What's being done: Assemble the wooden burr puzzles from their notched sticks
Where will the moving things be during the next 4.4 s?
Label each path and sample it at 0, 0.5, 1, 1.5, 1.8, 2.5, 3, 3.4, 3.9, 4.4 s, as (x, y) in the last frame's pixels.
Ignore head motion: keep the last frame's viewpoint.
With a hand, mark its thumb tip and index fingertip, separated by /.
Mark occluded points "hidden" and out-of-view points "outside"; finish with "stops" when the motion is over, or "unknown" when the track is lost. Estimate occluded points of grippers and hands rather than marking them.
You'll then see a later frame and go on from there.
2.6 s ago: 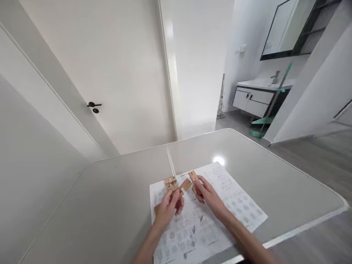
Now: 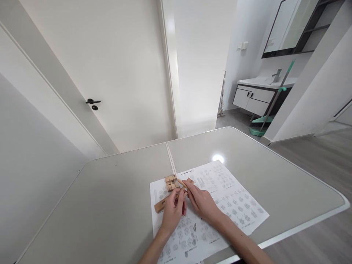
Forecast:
flat notched wooden stick: (184, 188) (158, 174) (158, 176) (167, 181) (172, 188) (174, 188) (173, 187) (178, 189) stops
flat slotted wooden stick: (181, 183) (157, 175) (158, 175) (165, 179) (173, 180) (174, 180) (174, 180) (174, 183) stops
flat notched wooden stick: (161, 206) (166, 201) (168, 208) (183, 181) (177, 176) (176, 177) (174, 177) (173, 179) stops
left hand: (185, 192)/(188, 195) (156, 180)/(160, 185) (159, 180)/(163, 181) (167, 182)/(172, 183) (171, 183)/(176, 184) (172, 184)/(178, 186) (172, 184)/(177, 188) (179, 191)/(182, 193) (177, 191)/(181, 194) (177, 194)/(180, 197)
right hand: (190, 192)/(181, 180) (176, 203)/(169, 196) (173, 207)/(176, 208) (192, 174)/(186, 174) (185, 175)/(180, 174) (184, 176)/(180, 175) (184, 177)/(178, 176) (182, 179)/(180, 180) (183, 181)/(181, 182) (184, 183)/(182, 186)

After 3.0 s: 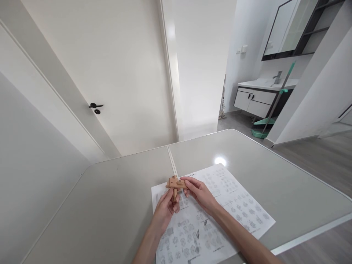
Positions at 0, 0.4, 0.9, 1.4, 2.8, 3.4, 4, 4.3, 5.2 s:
flat notched wooden stick: (175, 192) (180, 193) (179, 195) (178, 195) (184, 177) (211, 165) (212, 164) (212, 168) (212, 168)
flat slotted wooden stick: (177, 185) (176, 187) (175, 188) (176, 190) (183, 177) (212, 165) (213, 165) (212, 168) (212, 168)
flat notched wooden stick: (176, 182) (175, 184) (175, 184) (174, 185) (183, 176) (212, 164) (213, 164) (212, 168) (212, 168)
left hand: (174, 188)/(179, 192) (181, 195)/(184, 198) (180, 196)/(183, 199) (179, 199)/(182, 202) (164, 185)/(168, 199) (178, 196)/(171, 178) (181, 194)/(176, 177) (179, 195)/(174, 177) (181, 204)/(177, 186)
right hand: (187, 181)/(180, 181) (184, 184)/(182, 184) (185, 185)/(183, 187) (186, 188)/(185, 191) (189, 180)/(188, 185) (210, 169)/(210, 165) (209, 166)/(208, 169) (182, 193)/(181, 181) (184, 188)/(186, 176)

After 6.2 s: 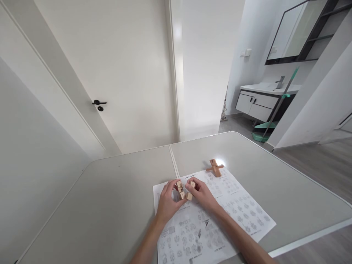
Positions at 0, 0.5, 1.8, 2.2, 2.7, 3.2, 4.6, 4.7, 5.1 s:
pale wooden burr puzzle blocks: (185, 190) (183, 189) (182, 191) (182, 191) (183, 191) (182, 191) (178, 186) (179, 187) (180, 190)
right hand: (186, 184)/(188, 188) (187, 185)/(183, 183) (184, 188)/(184, 186) (185, 187)/(185, 186) (185, 187)/(185, 186) (185, 187)/(184, 186) (188, 189)/(183, 185) (189, 189)/(182, 185) (188, 192)/(180, 190)

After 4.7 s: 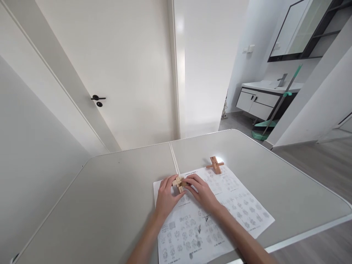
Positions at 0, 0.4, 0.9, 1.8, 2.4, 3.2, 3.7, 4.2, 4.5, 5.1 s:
flat notched wooden stick: (216, 165) (216, 165) (216, 165) (216, 165) (216, 165) (216, 160) (180, 182) (179, 182) (175, 180) (175, 179)
flat slotted wooden stick: (216, 165) (216, 165) (216, 165) (216, 165) (216, 165) (216, 160) (179, 181) (179, 181) (175, 179) (175, 179)
flat notched wooden stick: (216, 165) (216, 165) (216, 165) (216, 165) (216, 165) (216, 160) (179, 180) (178, 179) (174, 178) (174, 179)
pale wooden burr puzzle blocks: (179, 183) (180, 186) (181, 184) (199, 168) (204, 166) stops
left hand: (184, 191)/(179, 176) (186, 194)/(183, 179) (189, 196)/(183, 177) (181, 183)/(179, 178) (179, 183)/(180, 182) (180, 182)/(181, 183) (178, 191)/(179, 173) (183, 188)/(179, 174) (176, 182)/(177, 174) (177, 183)/(175, 172)
right hand: (188, 185)/(182, 182) (187, 189)/(179, 187) (186, 182)/(185, 184) (199, 170)/(200, 171) (193, 174)/(193, 177) (211, 162)/(207, 168) (182, 188)/(187, 200) (181, 189)/(188, 201) (181, 187)/(185, 199) (181, 185)/(184, 195)

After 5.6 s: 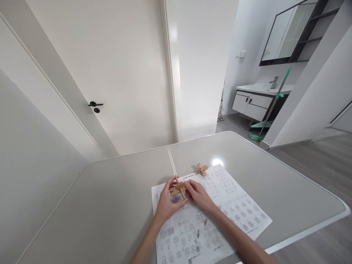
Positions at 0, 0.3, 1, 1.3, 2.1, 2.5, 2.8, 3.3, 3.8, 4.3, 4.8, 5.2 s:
flat notched wooden stick: (178, 189) (179, 189) (182, 188) (179, 179) (176, 181) (174, 188) (175, 189) (177, 188) (174, 179) (178, 186) (176, 189) (176, 189)
flat slotted wooden stick: (182, 191) (182, 190) (182, 188) (184, 180) (182, 181) (180, 187) (181, 190) (185, 188) (186, 185) (186, 188) (183, 190) (181, 191)
flat notched wooden stick: (179, 186) (179, 186) (180, 182) (177, 189) (157, 184) (158, 186) (158, 186) (158, 186) (158, 186) (158, 186) (161, 187) (166, 186)
left hand: (186, 198)/(178, 177) (187, 200)/(179, 177) (187, 197)/(183, 186) (183, 192)/(184, 193) (161, 182)/(161, 181) (170, 182)/(176, 186) (174, 184)/(177, 189) (171, 183)/(174, 187) (168, 181)/(169, 181) (174, 188)/(173, 191) (158, 183)/(159, 183) (165, 184)/(163, 185)
right hand: (185, 181)/(188, 192) (185, 181)/(189, 191) (186, 179)/(188, 194) (190, 176)/(189, 188) (189, 176)/(187, 191) (186, 183)/(182, 187) (185, 188)/(177, 185) (185, 184)/(182, 184) (186, 181)/(188, 183) (184, 186)/(186, 181) (184, 187)/(184, 179) (183, 188)/(182, 180)

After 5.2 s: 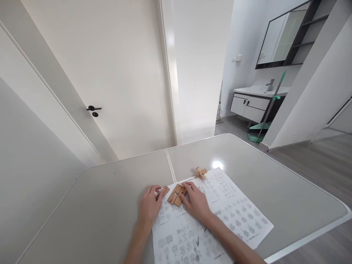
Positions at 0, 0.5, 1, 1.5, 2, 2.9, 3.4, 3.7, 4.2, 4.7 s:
flat notched wooden stick: (174, 194) (173, 195) (171, 197) (169, 198) (168, 198) (163, 197) stops
flat slotted wooden stick: (180, 197) (179, 199) (175, 199) (170, 202) (169, 202) (166, 201) (166, 201) (166, 201) hidden hidden
pale wooden burr puzzle blocks: (201, 173) (201, 173) (201, 173) (201, 173) (201, 173) (200, 173) (185, 179) (175, 194) (175, 194) (175, 197)
left hand: (164, 189)/(162, 190) (172, 194)/(169, 187) (174, 202)/(172, 184) (167, 206)/(172, 184) (173, 202)/(175, 191) (174, 203)/(173, 190) (173, 195)/(172, 184) (176, 198)/(180, 186) (179, 203)/(176, 185) (180, 208)/(178, 188)
right hand: (182, 193)/(181, 185) (183, 195)/(177, 186) (184, 196)/(177, 189) (183, 199)/(175, 190) (183, 194)/(178, 188) (194, 182)/(199, 172) (190, 179)/(189, 184) (183, 194)/(183, 196) (181, 197)/(177, 199) (178, 204)/(184, 209)

